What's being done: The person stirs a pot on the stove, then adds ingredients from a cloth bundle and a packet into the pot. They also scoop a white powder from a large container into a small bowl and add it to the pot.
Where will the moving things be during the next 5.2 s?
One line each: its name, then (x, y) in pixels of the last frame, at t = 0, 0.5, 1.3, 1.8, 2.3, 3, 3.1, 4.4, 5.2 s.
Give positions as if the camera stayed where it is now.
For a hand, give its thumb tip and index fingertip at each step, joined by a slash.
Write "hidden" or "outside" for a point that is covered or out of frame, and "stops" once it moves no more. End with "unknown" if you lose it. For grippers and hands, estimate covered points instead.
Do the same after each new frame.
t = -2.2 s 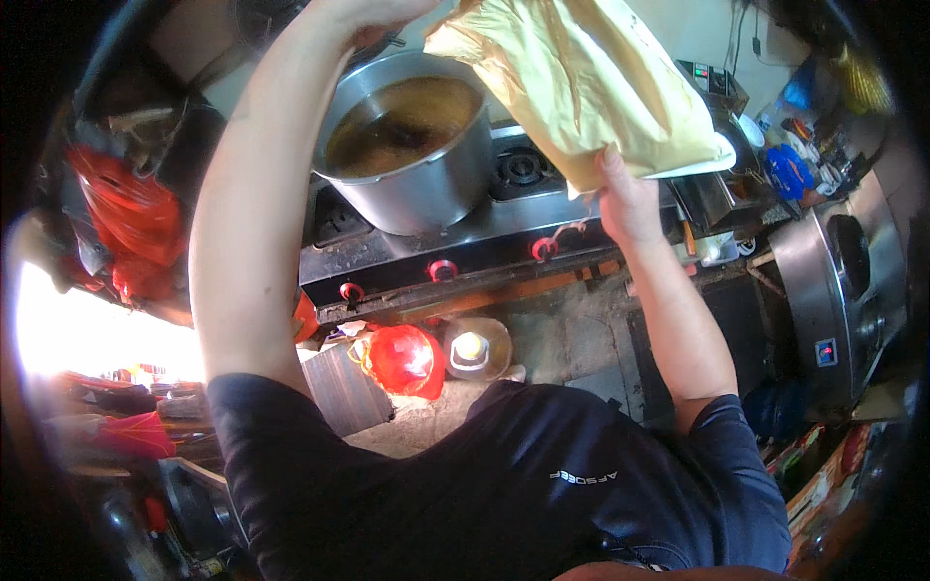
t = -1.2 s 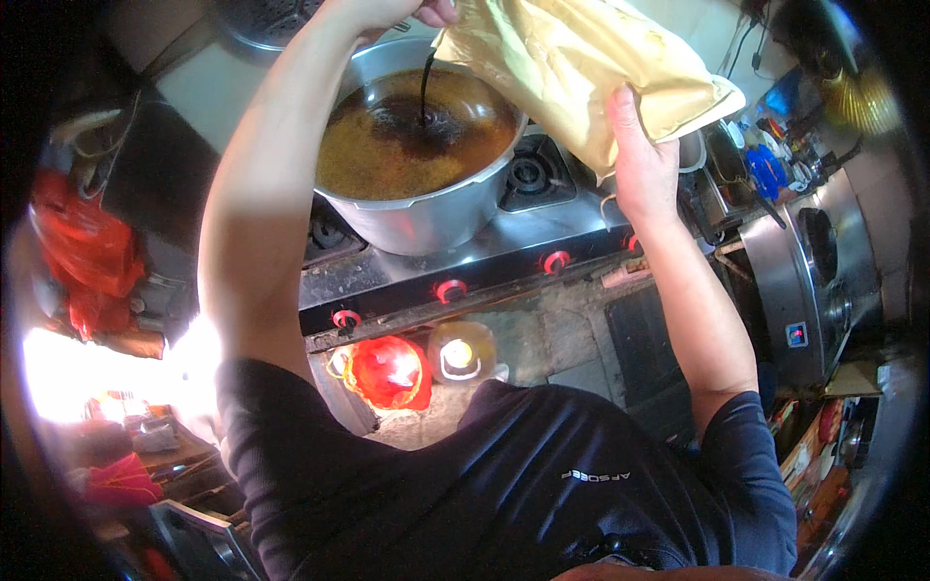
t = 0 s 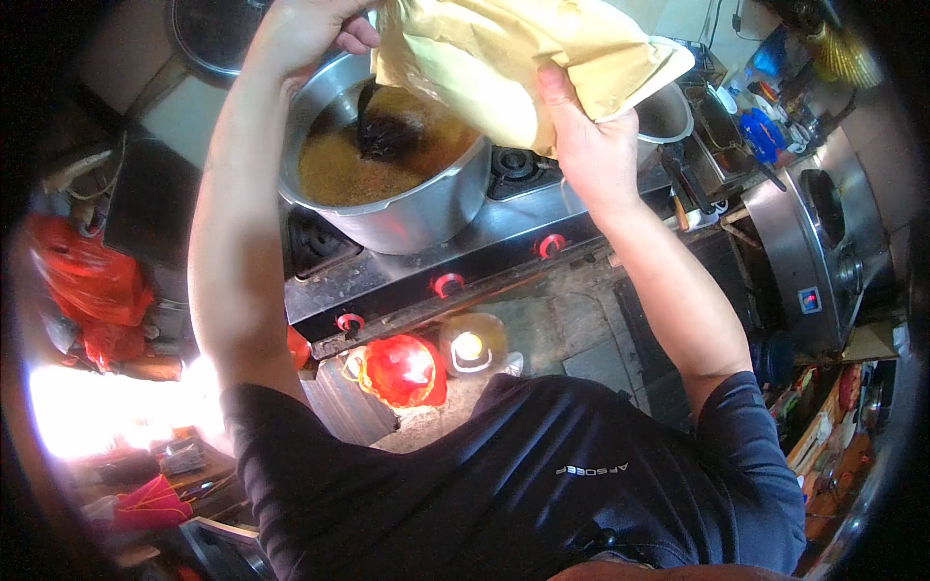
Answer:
pale yellow sauce pouch: (511, 61) (506, 88) (682, 193) (660, 124) (541, 59) (526, 72) (531, 67) (775, 452) (823, 416)
left hand: outside outside (711, 93)/(722, 80) outside outside outside outside (785, 434)/(789, 435) (823, 418)/(825, 419)
right hand: (545, 73)/(543, 54) (524, 200)/(535, 145) (685, 148)/(693, 122) (617, 213)/(625, 172) (586, 69)/(587, 49) (538, 190)/(543, 134) (552, 221)/(547, 161) (777, 447)/(791, 431) (830, 418)/(830, 421)

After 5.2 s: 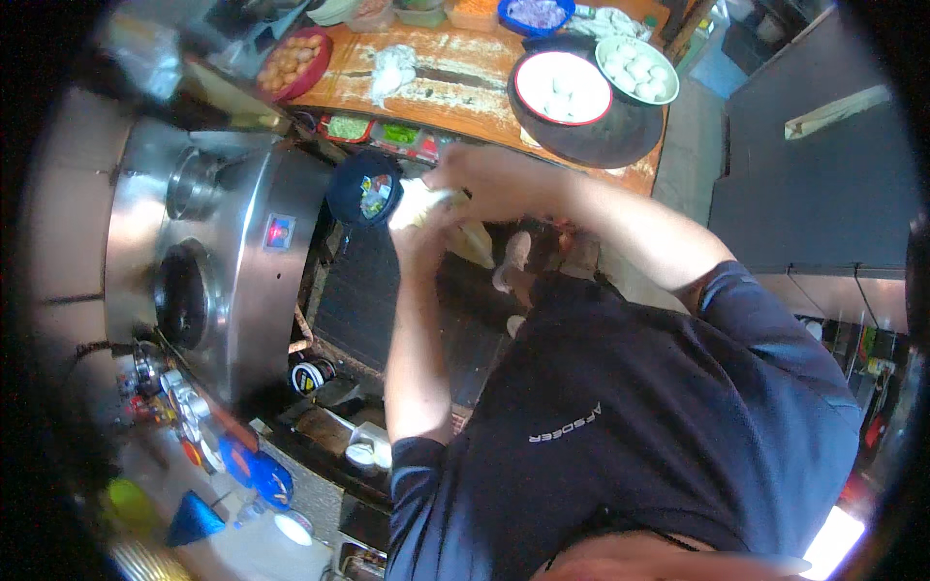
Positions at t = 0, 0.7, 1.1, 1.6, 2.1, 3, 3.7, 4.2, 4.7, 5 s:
pale yellow sauce pouch: (448, 218) (431, 101) (442, 85) (455, 58) (437, 81) (432, 79) (455, 84) (437, 92) (437, 87) (442, 84)
short tie string: hidden hidden (472, 72) (413, 88) hidden hidden hidden (433, 78) stops
left hand: (445, 202)/(432, 177) (444, 92)/(442, 69) (453, 75)/(452, 65) (459, 66)/(468, 67) (441, 86)/(444, 67) (435, 52)/(433, 67) (453, 65)/(453, 67) (432, 73)/(435, 75) stops
right hand: (446, 215)/(440, 186) (475, 10)/(471, 17) (493, 64)/(488, 75) (430, 87)/(429, 81) (440, 61)/(442, 66) (439, 77)/(450, 79) (452, 48)/(462, 53) (433, 79)/(443, 73) (437, 76)/(445, 71) (433, 59)/(437, 69)

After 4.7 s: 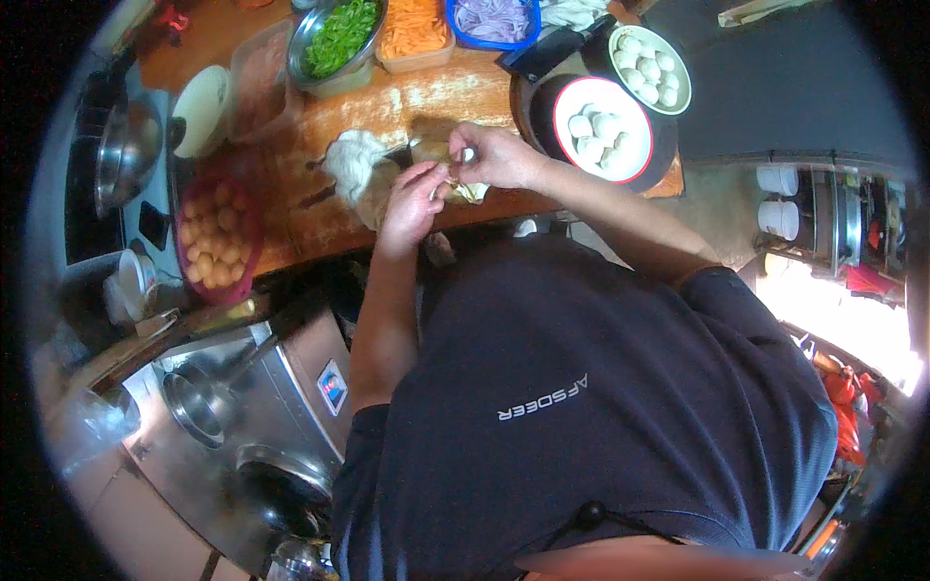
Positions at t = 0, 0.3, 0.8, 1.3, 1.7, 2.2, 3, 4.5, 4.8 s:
pale yellow sauce pouch: (459, 186) (461, 178) (460, 181) (448, 174) (437, 197) (435, 189) (463, 196) (464, 203) (468, 195)
short tie string: (450, 177) (443, 177) (446, 169) (420, 168) (460, 163) (429, 162) hidden hidden hidden
left hand: (439, 166)/(444, 167) (436, 166)/(441, 165) (438, 167)/(444, 171) (385, 168)/(410, 171) (357, 171)/(355, 198) (413, 168)/(402, 170) (463, 171)/(458, 185) (463, 180)/(471, 177) (450, 179)/(457, 182)
right hand: (457, 175)/(459, 162) (441, 156)/(441, 160) (447, 152)/(450, 157) (465, 93)/(461, 108) (476, 99)/(503, 115) (456, 143)/(454, 145) (472, 167)/(469, 167) (467, 184)/(462, 178) (479, 182)/(479, 173)

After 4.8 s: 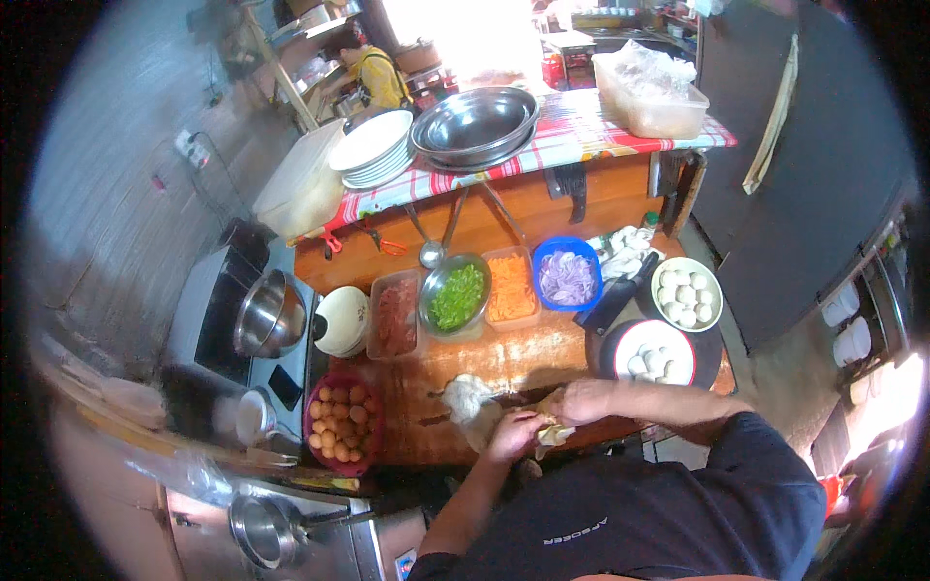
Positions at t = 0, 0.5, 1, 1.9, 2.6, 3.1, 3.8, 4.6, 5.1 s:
pale yellow sauce pouch: (552, 428) (549, 427) (621, 464) (780, 383) (760, 293) (732, 256) (715, 255) (694, 275) (694, 275)
orange seasoning packet: hidden hidden hidden hidden hidden hidden hidden (705, 316) (729, 325)
cardboard box of packets: hidden hidden hidden hidden (665, 311) (680, 328) stops
red seasoning bag: hidden hidden hidden hidden hidden (688, 330) (694, 336) (694, 310) (699, 312)
left hand: (539, 416)/(545, 419) (540, 432)/(540, 409) (624, 460)/(633, 445) (736, 408)/(730, 401) (684, 317)/(671, 323) (717, 325)/(716, 331) (711, 314)/(703, 318) (737, 351)/(726, 343) (729, 347)/(719, 348)
right hand: (560, 419)/(561, 412) (565, 435)/(553, 413) (621, 481)/(625, 437) (781, 387)/(777, 390) (767, 297)/(761, 294) (741, 257)/(735, 257) (723, 254)/(717, 256) (706, 336)/(699, 332) (760, 320)/(751, 311)

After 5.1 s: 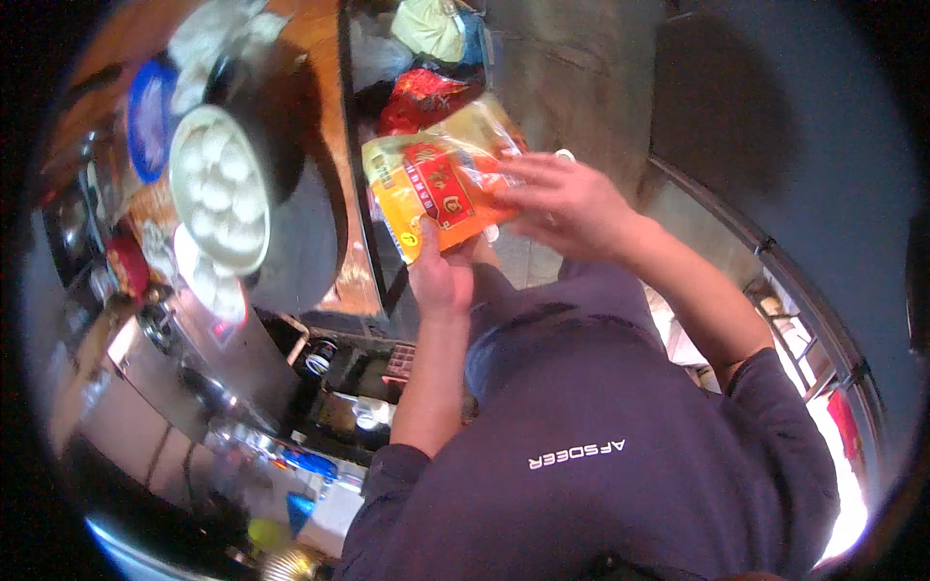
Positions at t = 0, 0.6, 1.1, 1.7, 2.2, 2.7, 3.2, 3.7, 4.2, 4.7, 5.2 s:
orange seasoning packet: (440, 182) (474, 390) (486, 482) (484, 495) (480, 504) (472, 511) (481, 515) (489, 531) (500, 555) outside outside
left hand: (423, 221)/(429, 200) (441, 389)/(432, 373) (462, 483)/(447, 478) (490, 493)/(492, 485) (497, 504)/(499, 500) (491, 510)/(492, 508) (492, 522)/(482, 519) (501, 540)/(492, 535) (518, 560)/(511, 561) (571, 580)/outside (582, 580)/(578, 580)
right hand: (521, 218)/(503, 186) (459, 395)/(467, 377) (476, 487)/(481, 479) (487, 505)/(488, 495) (488, 498)/(483, 486) (470, 507)/(465, 498) (444, 516)/(437, 498) (449, 533)/(446, 528) (476, 548)/(480, 541) outside outside

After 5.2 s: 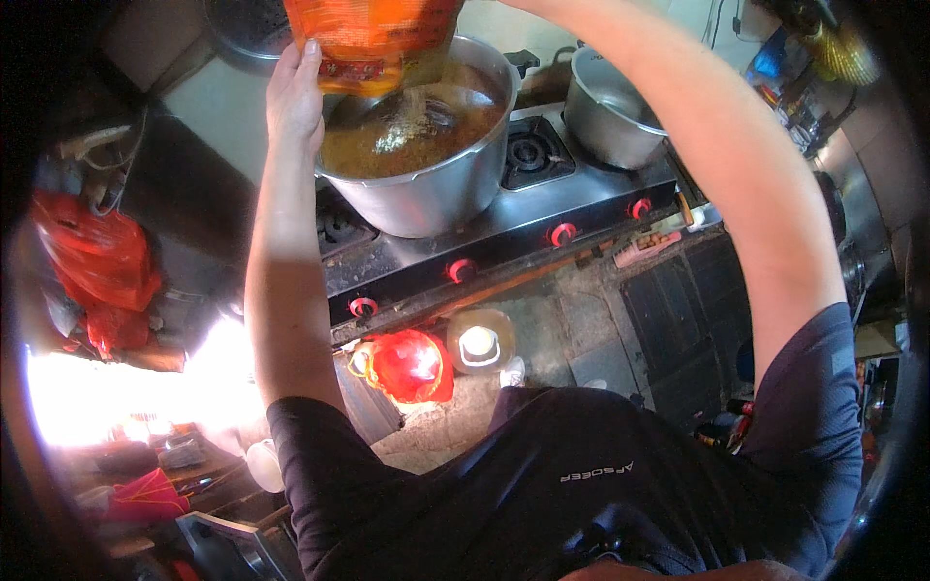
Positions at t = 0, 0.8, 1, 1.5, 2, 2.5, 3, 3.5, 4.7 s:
orange seasoning packet: (375, 36) (364, 43) (361, 43) (366, 44) (374, 56) (374, 54) (378, 59) (321, 402) hidden
left hand: (313, 43)/(320, 31) (317, 62)/(330, 53) (318, 63)/(331, 54) (322, 63)/(334, 55) (342, 60)/(335, 50) (368, 56)/(357, 46) (353, 61)/(341, 61) (317, 409)/(299, 397) (523, 338)/(511, 340)
right hand: outside outside outside (420, 11)/outside (413, 10)/(409, 9) (416, 25)/outside (415, 49)/(403, 17) (623, 341)/(617, 326) (622, 509)/(624, 506)

